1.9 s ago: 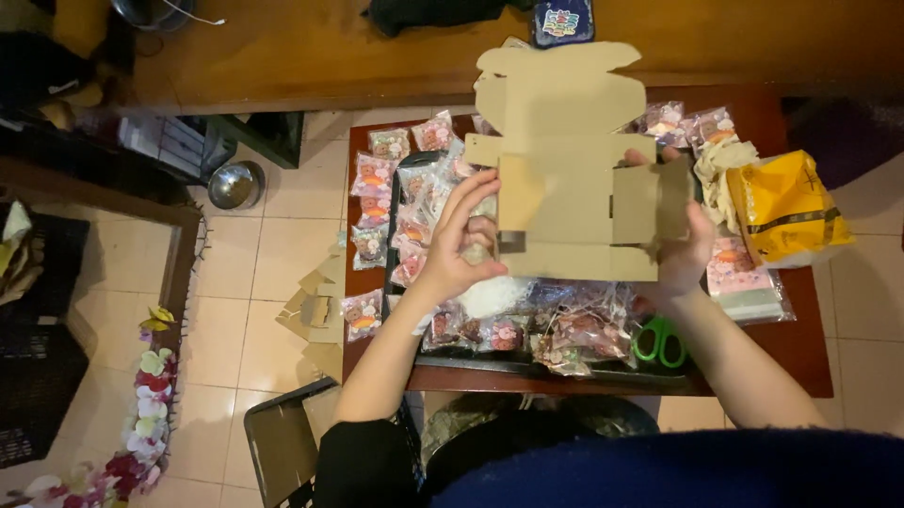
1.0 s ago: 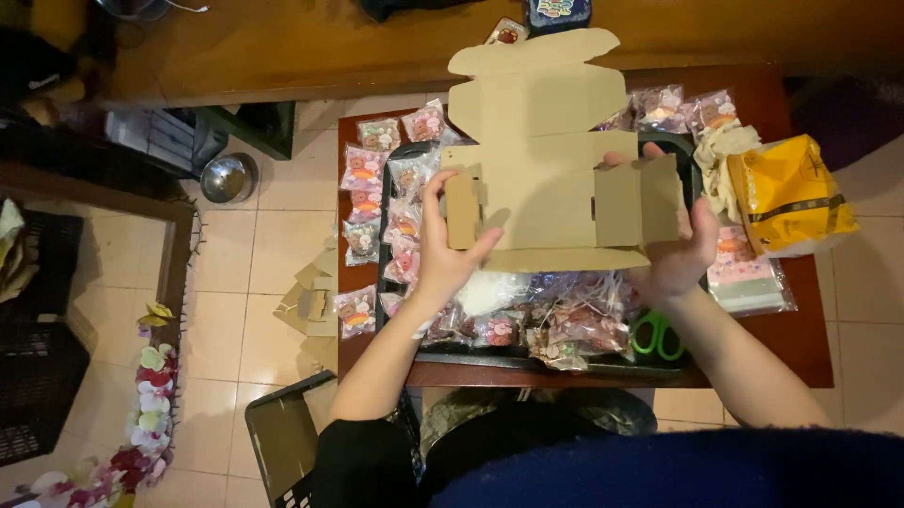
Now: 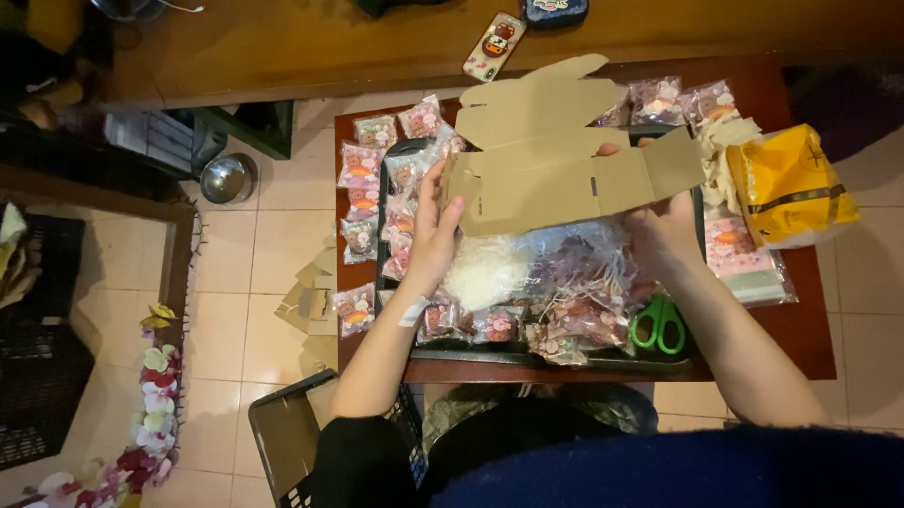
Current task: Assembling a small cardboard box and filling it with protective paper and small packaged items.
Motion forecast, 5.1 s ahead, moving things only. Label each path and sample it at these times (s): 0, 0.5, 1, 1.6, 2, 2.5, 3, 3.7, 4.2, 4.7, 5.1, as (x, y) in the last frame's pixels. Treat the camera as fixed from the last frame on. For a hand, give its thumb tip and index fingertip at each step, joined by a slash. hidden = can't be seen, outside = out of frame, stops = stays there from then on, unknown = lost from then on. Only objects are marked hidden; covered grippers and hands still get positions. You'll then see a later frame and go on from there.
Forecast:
small brown cardboard box: (537, 183) (542, 201) (541, 213) (541, 218) (551, 216) (547, 217) (543, 221) (550, 215) (521, 194) (519, 190) (527, 187)
left hand: (462, 201)/(447, 160) (500, 232)/(462, 172) (506, 243)/(474, 186) (504, 249)/(471, 187) (519, 263)/(499, 193) (514, 256)/(495, 193) (512, 259)/(507, 205) (502, 218)/(466, 167) (468, 195)/(466, 161) (473, 188)/(470, 180) (464, 171)/(466, 151)
right hand: (630, 207)/(642, 146) (586, 232)/(640, 155) (589, 253)/(628, 173) (587, 236)/(623, 175) (575, 252)/(598, 177) (575, 265)/(592, 178) (582, 238)/(617, 187) (586, 220)/(583, 159) (570, 200)/(581, 177) (567, 199)/(576, 186) (580, 144)/(573, 129)

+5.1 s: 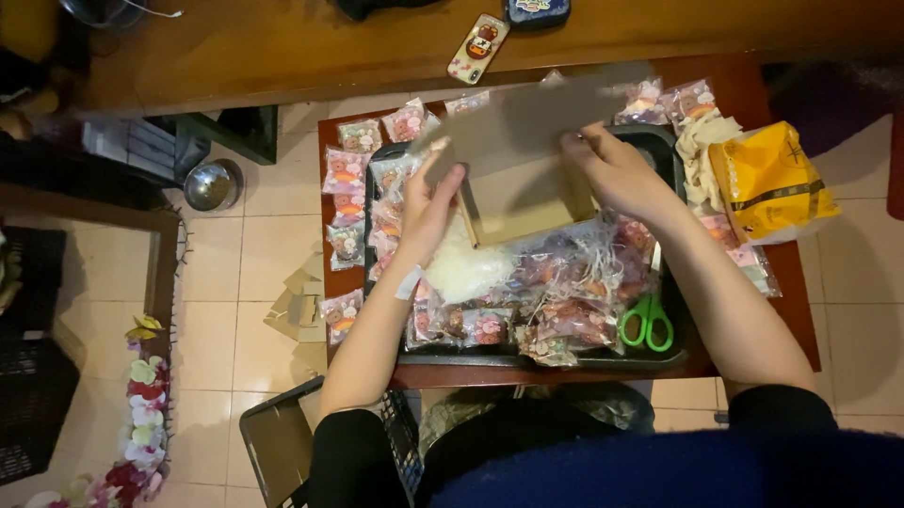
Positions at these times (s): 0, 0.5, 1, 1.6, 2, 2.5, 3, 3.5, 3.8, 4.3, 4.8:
small brown cardboard box: (520, 186) (506, 180) (509, 188) (502, 169) (502, 168) (498, 167) (504, 171) (532, 201) (536, 210) (533, 203) (529, 198)
bunch of white shredded paper: (599, 257) (599, 257) (599, 257) (599, 257) (598, 218) (619, 192) (629, 176) (528, 206) (521, 209) (530, 212) (528, 212)
small pink plastic packet: hidden (637, 218) (647, 215) (615, 275) stops
left hand: (457, 172)/(459, 152) (441, 158)/(455, 174) (446, 165)/(457, 177) (435, 157)/(443, 195) (435, 155)/(440, 197) (431, 157)/(440, 197) (435, 159)/(440, 199) (472, 181)/(476, 185) (516, 216)/(510, 172) (491, 201)/(492, 184) (486, 190)/(490, 189)
right hand: (570, 142)/(564, 128) (630, 211)/(626, 170) (637, 204)/(634, 192) (604, 256)/(618, 230) (638, 206)/(627, 196) (638, 148)/(627, 150) (621, 210)/(611, 164) (552, 218)/(518, 206) (533, 235)/(512, 195) (589, 215)/(591, 176) (592, 249)/(584, 226)

